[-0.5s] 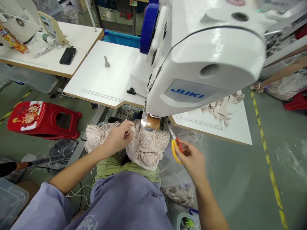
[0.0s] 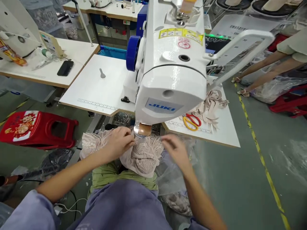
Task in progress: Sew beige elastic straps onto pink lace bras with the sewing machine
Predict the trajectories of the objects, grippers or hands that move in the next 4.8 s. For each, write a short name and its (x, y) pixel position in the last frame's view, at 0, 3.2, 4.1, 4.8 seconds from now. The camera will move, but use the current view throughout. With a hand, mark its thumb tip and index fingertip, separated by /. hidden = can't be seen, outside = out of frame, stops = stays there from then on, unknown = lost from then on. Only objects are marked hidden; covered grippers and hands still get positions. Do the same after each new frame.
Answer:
pink lace bra: (143, 153) (145, 142) (146, 154) (139, 160)
left hand: (134, 141)/(130, 144) (136, 130)/(141, 130) (141, 155)/(140, 157) (112, 146)/(107, 155)
right hand: (163, 141)/(161, 138) (155, 123)/(152, 123) (146, 174)/(141, 176) (166, 176)/(171, 182)

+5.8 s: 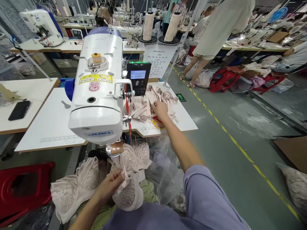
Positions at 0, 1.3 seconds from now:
pink lace bra: (130, 176) (122, 180)
beige elastic strap: (153, 103) (138, 165)
left hand: (126, 174)/(125, 182) (117, 176)/(115, 187)
right hand: (153, 105)/(152, 107) (136, 170)/(135, 170)

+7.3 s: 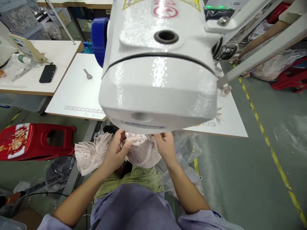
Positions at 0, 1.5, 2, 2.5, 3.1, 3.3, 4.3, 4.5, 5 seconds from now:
pink lace bra: (143, 149) (146, 161) (145, 170) (129, 164) (134, 157) (135, 162) (143, 154) (137, 157) (130, 160)
beige elastic strap: hidden (147, 136) (145, 149) (70, 134) (126, 155) (130, 165) hidden hidden (116, 189)
left hand: (129, 140)/(129, 129) (127, 150)/(127, 149) (131, 149)/(141, 159) outside/(40, 104) (123, 157)/(122, 162) (129, 164)/(129, 170) (120, 154)/(129, 150) (119, 155)/(121, 151) (126, 172)/(129, 172)
right hand: (154, 128)/(153, 124) (146, 145)/(146, 143) (144, 163)/(142, 161) (144, 170)/(143, 172) (140, 163)/(139, 161) (138, 161)/(134, 160) (124, 155)/(124, 153) (124, 160)/(124, 159) (138, 167)/(140, 165)

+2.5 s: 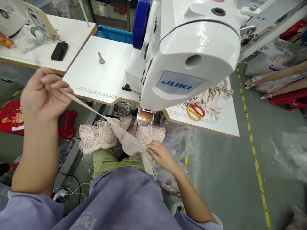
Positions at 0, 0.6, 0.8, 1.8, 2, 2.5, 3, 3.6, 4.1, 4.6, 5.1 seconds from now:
pink lace bra: (137, 139) (140, 136) (141, 139) (148, 135) (143, 136) (137, 137) (138, 134) (139, 135) (140, 135) (143, 134) (145, 134)
beige elastic strap: (86, 106) (132, 134) (136, 141) hidden hidden (123, 158) (131, 157) (147, 146) (147, 147) (149, 145) (150, 144)
left hand: (17, 96)/(65, 71) (132, 134)/(129, 138) (136, 140)/(135, 146) (128, 131)/(135, 131) (128, 131)/(128, 130) (134, 144)/(136, 146) (136, 137)/(135, 139) (138, 145)/(135, 150) (139, 145)/(133, 149) (139, 142)/(135, 146) (142, 143)/(139, 147)
right hand: (147, 149)/(145, 152) (144, 142)/(143, 141) (144, 138)/(140, 138) (132, 132)/(131, 131) (132, 135)/(132, 136) (144, 143)/(145, 143) (140, 141)/(136, 138) (142, 145)/(143, 147) (143, 146)/(143, 149) (148, 145)/(147, 142) (149, 146)/(149, 145)

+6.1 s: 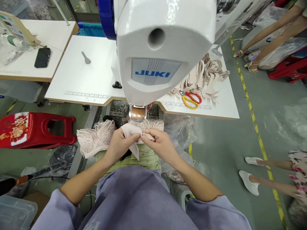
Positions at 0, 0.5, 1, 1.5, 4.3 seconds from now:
pink lace bra: (139, 133) (132, 128) (133, 120) (134, 120) (137, 118)
beige elastic strap: (148, 137) (147, 123) hidden hidden hidden
left hand: (141, 134)/(138, 137) (96, 141)/(109, 111) (129, 129)/(135, 123) (133, 128)/(140, 115) (135, 124)/(138, 111)
right hand: (142, 137)/(142, 139) (141, 129)/(139, 130) (145, 114)/(152, 116) (143, 113)/(142, 115) (145, 96)/(146, 91)

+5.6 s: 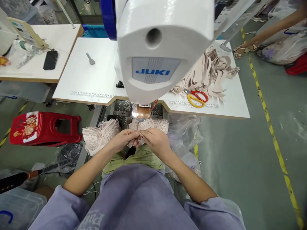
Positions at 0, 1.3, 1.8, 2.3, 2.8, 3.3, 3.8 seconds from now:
red and yellow scissors: (196, 98) (196, 98) (190, 110) (144, 147) (147, 153) (137, 148) (158, 142)
pink lace bra: (146, 129) (145, 129) (142, 130) (138, 129) (135, 131) stops
left hand: (140, 131)/(139, 141) (137, 131)/(132, 139) (129, 129)/(128, 137) (130, 131)/(131, 138) (125, 132)/(122, 140) (125, 131)/(126, 139) (124, 131)/(123, 139)
right hand: (144, 134)/(140, 135) (149, 130)/(145, 130) (189, 114)/(192, 108) (149, 150)/(148, 141) (154, 158)/(151, 146) (142, 151)/(141, 141) (160, 140)/(160, 133)

